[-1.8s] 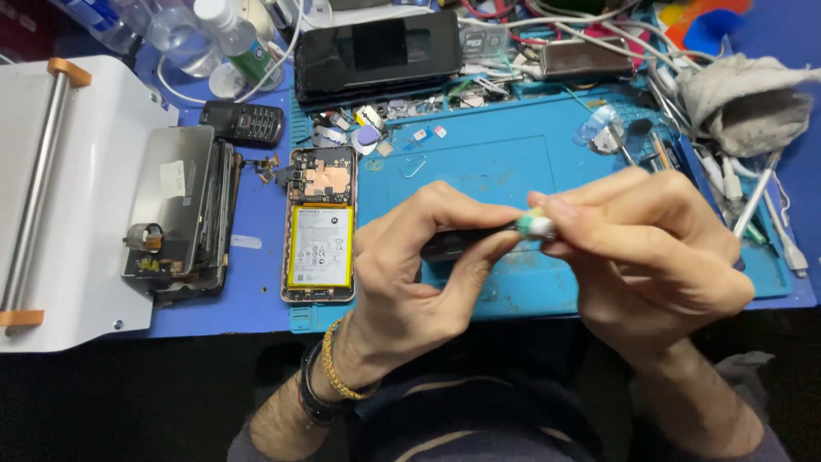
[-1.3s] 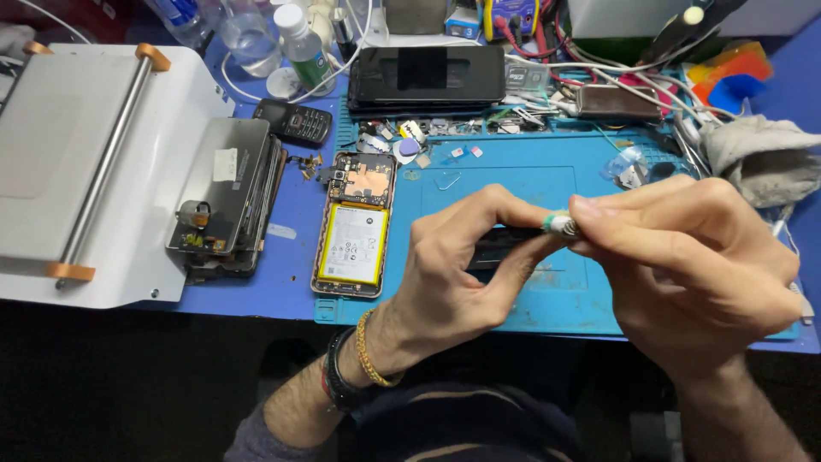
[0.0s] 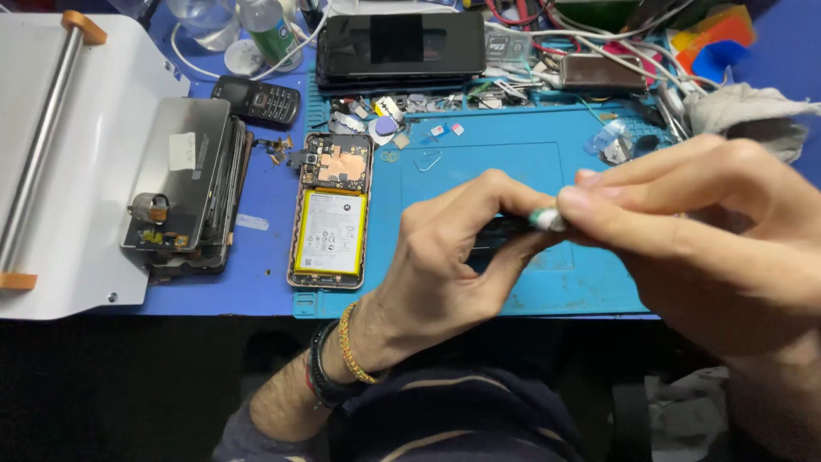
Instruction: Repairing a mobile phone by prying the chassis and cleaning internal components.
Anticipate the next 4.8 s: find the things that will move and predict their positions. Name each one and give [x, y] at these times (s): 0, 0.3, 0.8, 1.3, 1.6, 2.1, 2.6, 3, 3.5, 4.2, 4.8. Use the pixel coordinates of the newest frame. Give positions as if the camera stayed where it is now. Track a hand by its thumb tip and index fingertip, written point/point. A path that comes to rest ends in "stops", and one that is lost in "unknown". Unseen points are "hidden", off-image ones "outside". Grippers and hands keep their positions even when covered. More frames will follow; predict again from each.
black phone screen and metal chassis: [500, 237] [492, 234] [509, 227] [501, 299] [457, 368] [476, 384] [473, 376] stops
small white and green brush head: [548, 219] [549, 218] [572, 215] [578, 237] [606, 259] [510, 323] [470, 322] [449, 325] [438, 326] [519, 300] [451, 324]
left hand: [553, 235]/[540, 221] [545, 224]/[535, 213] [556, 276]/[499, 136] [528, 368]/[547, 342] [434, 355]/[496, 395] [423, 362]/[479, 385] [431, 348]/[502, 395] [427, 350]/[498, 400] [430, 353]/[503, 390] [423, 346]/[499, 381] [426, 350]/[501, 392]
right hand: [592, 220]/[577, 215] [596, 224]/[583, 215] [583, 214]/[599, 188] [598, 235]/[599, 202] [615, 272]/[608, 252] [528, 336]/[508, 310] [493, 332]/[463, 312] [479, 330]/[458, 311] [470, 330]/[447, 312] [578, 320]/[561, 303] [485, 327]/[461, 308]

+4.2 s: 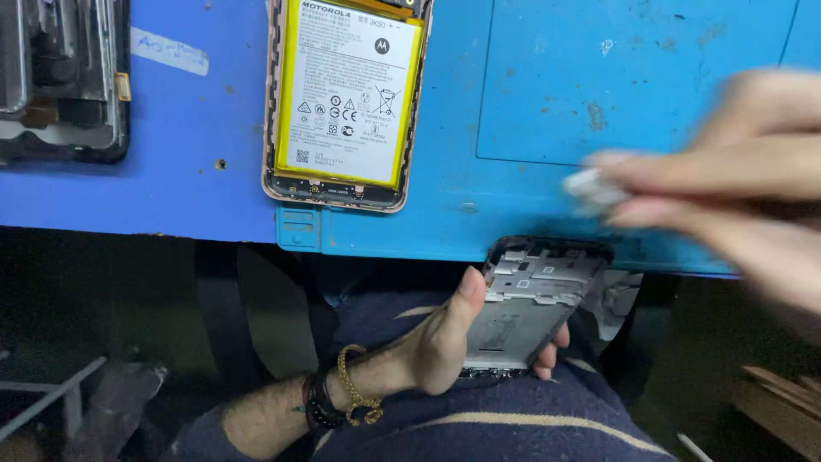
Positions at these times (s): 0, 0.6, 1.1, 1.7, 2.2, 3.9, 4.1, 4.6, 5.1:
small white and green brush head: [591, 189] [527, 242] [524, 241] [712, 228] [612, 262] [633, 217] [593, 232] [670, 235] [593, 254]
right hand: [674, 231]/[661, 206] [585, 256]/[554, 222] [572, 256]/[557, 227] [706, 261]/[686, 236] [646, 279]/[623, 251] [659, 240]/[640, 214] [646, 259]/[629, 230] [701, 267]/[676, 244] [621, 263]/[603, 234]

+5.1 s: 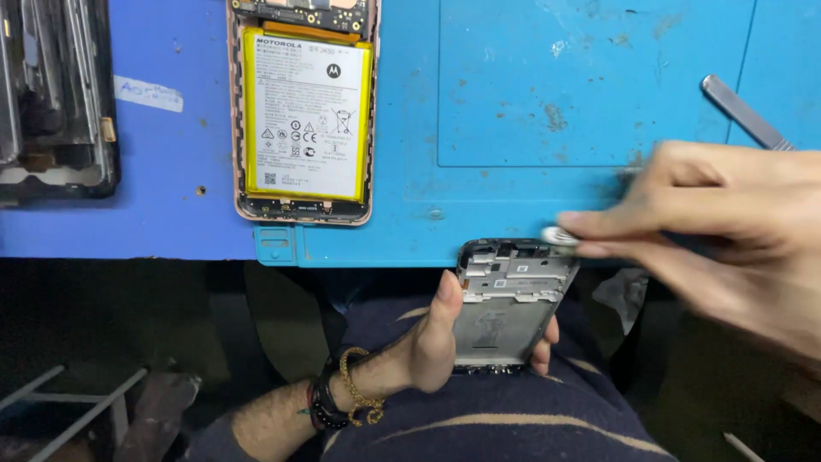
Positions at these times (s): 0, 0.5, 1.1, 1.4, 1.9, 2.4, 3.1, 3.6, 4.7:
black phone screen and metal chassis: [504, 307] [508, 306] [503, 303] [506, 303] [512, 293] [512, 290] [520, 296] [528, 312] [538, 302]
small white and green brush head: [559, 237] [583, 245] [536, 240] [504, 229] [638, 157] [512, 236] [504, 268] [611, 249] [538, 240]
left hand: [437, 269]/[546, 301] [445, 267]/[545, 299] [443, 265]/[542, 299] [442, 260]/[543, 311] [441, 254]/[550, 289] [443, 251]/[545, 277] [452, 261]/[489, 227] [495, 266]/[552, 339] [502, 267]/[533, 331]
right hand: [588, 244]/[567, 217] [624, 268]/[591, 237] [557, 252]/[534, 232] [538, 243]/[525, 213] [655, 177]/[637, 146] [540, 270]/[545, 236] [525, 296]/[538, 278] [638, 261]/[631, 222] [577, 261]/[554, 221]

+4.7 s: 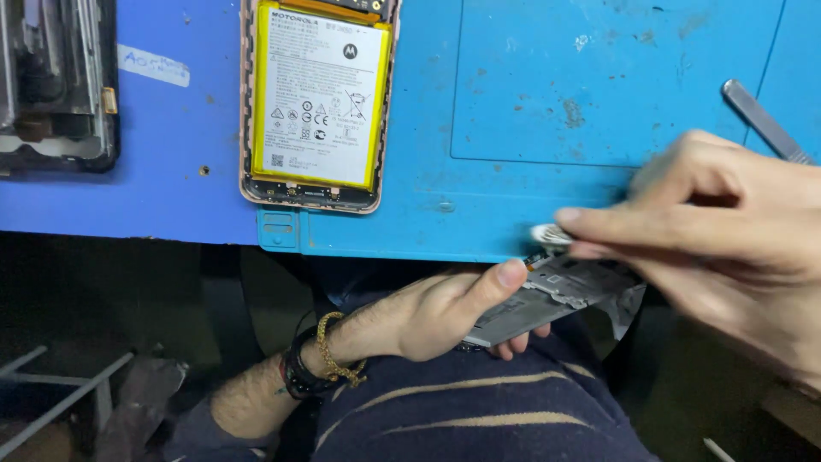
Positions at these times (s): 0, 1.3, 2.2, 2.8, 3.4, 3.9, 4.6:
black phone screen and metal chassis: [545, 298] [549, 300] [556, 340] [722, 194] [701, 190] [701, 187] [680, 181]
small white and green brush head: [553, 236] [600, 246] [589, 282] outside outside outside [762, 165]
left hand: [513, 261]/[537, 326] [508, 261]/[537, 326] [528, 305]/[560, 323] [561, 244]/[650, 124] [693, 220]/[718, 129] [714, 209]/[709, 135] [712, 202]/[709, 132]
right hand: [592, 260]/[573, 217] [626, 260]/[601, 234] [625, 300]/[614, 257] outside outside outside outside

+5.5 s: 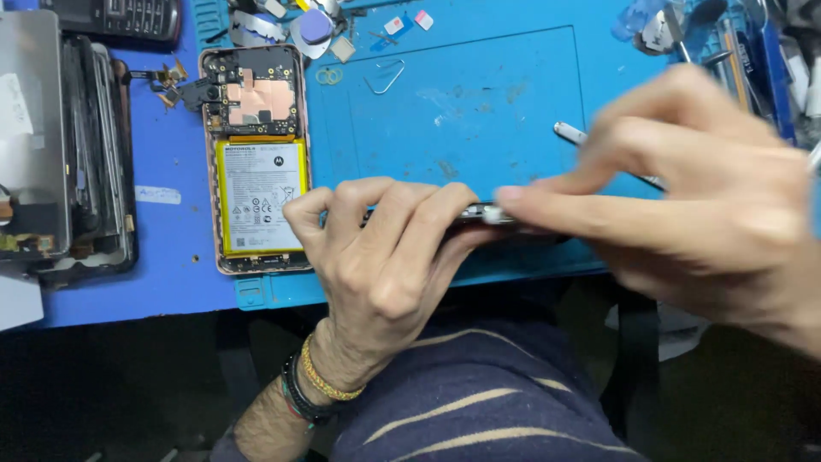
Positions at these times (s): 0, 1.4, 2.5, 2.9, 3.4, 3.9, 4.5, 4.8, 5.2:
black phone screen and metal chassis: [468, 222] [470, 227] [452, 231] [452, 234] [448, 231] [476, 244] [466, 253] [476, 265] [494, 249]
small white and green brush head: [495, 214] [550, 215] [473, 225] [530, 220] [431, 223] [687, 213] [577, 230] [603, 233] [617, 208]
left hand: [494, 233]/[463, 197] [490, 236]/[461, 201] [483, 239]/[413, 180] [484, 238]/[404, 184] [491, 231]/[410, 180] [504, 254]/[446, 170] [422, 284]/[372, 207] [370, 292]/[377, 242] [401, 262]/[415, 231]
right hand: [587, 223]/[522, 197] [645, 251]/[554, 207] [582, 247]/[491, 206] [566, 227]/[523, 207] [537, 235]/[465, 205] [719, 225]/[710, 215] [630, 257]/[585, 227] [631, 242]/[612, 221] [646, 228]/[610, 198]

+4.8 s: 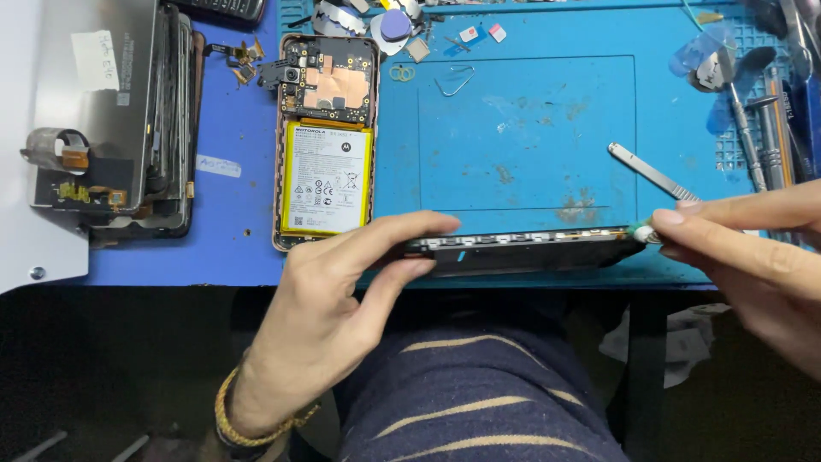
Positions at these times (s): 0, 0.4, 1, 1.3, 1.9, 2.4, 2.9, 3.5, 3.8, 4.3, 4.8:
black phone screen and metal chassis: [526, 252] [548, 236] [540, 246] [530, 241] [520, 240] [530, 247] [525, 241] [571, 236] [570, 237] [531, 234] [524, 229]
small white and green brush head: [645, 234] [661, 211] [489, 230] [453, 229] [447, 225] [507, 223] [444, 235] [795, 219] [545, 218] [435, 238] [426, 230]
left hand: [426, 266]/[442, 216] [453, 243]/[470, 213] [461, 244]/[471, 216] [454, 240]/[464, 211] [457, 246]/[462, 216] [453, 249]/[459, 219] [455, 248]/[464, 218] [471, 247]/[475, 221] [469, 246]/[473, 219] [458, 245]/[465, 220] [457, 246]/[467, 221]
right hand: [669, 246]/[659, 220] [684, 233]/[659, 200] [592, 245]/[521, 212] [565, 234]/[487, 208] [553, 237]/[464, 206] [577, 237]/[479, 202] [554, 248]/[464, 220] [747, 228]/[743, 193] [625, 250]/[554, 213] [543, 260]/[448, 210] [529, 240]/[447, 207]

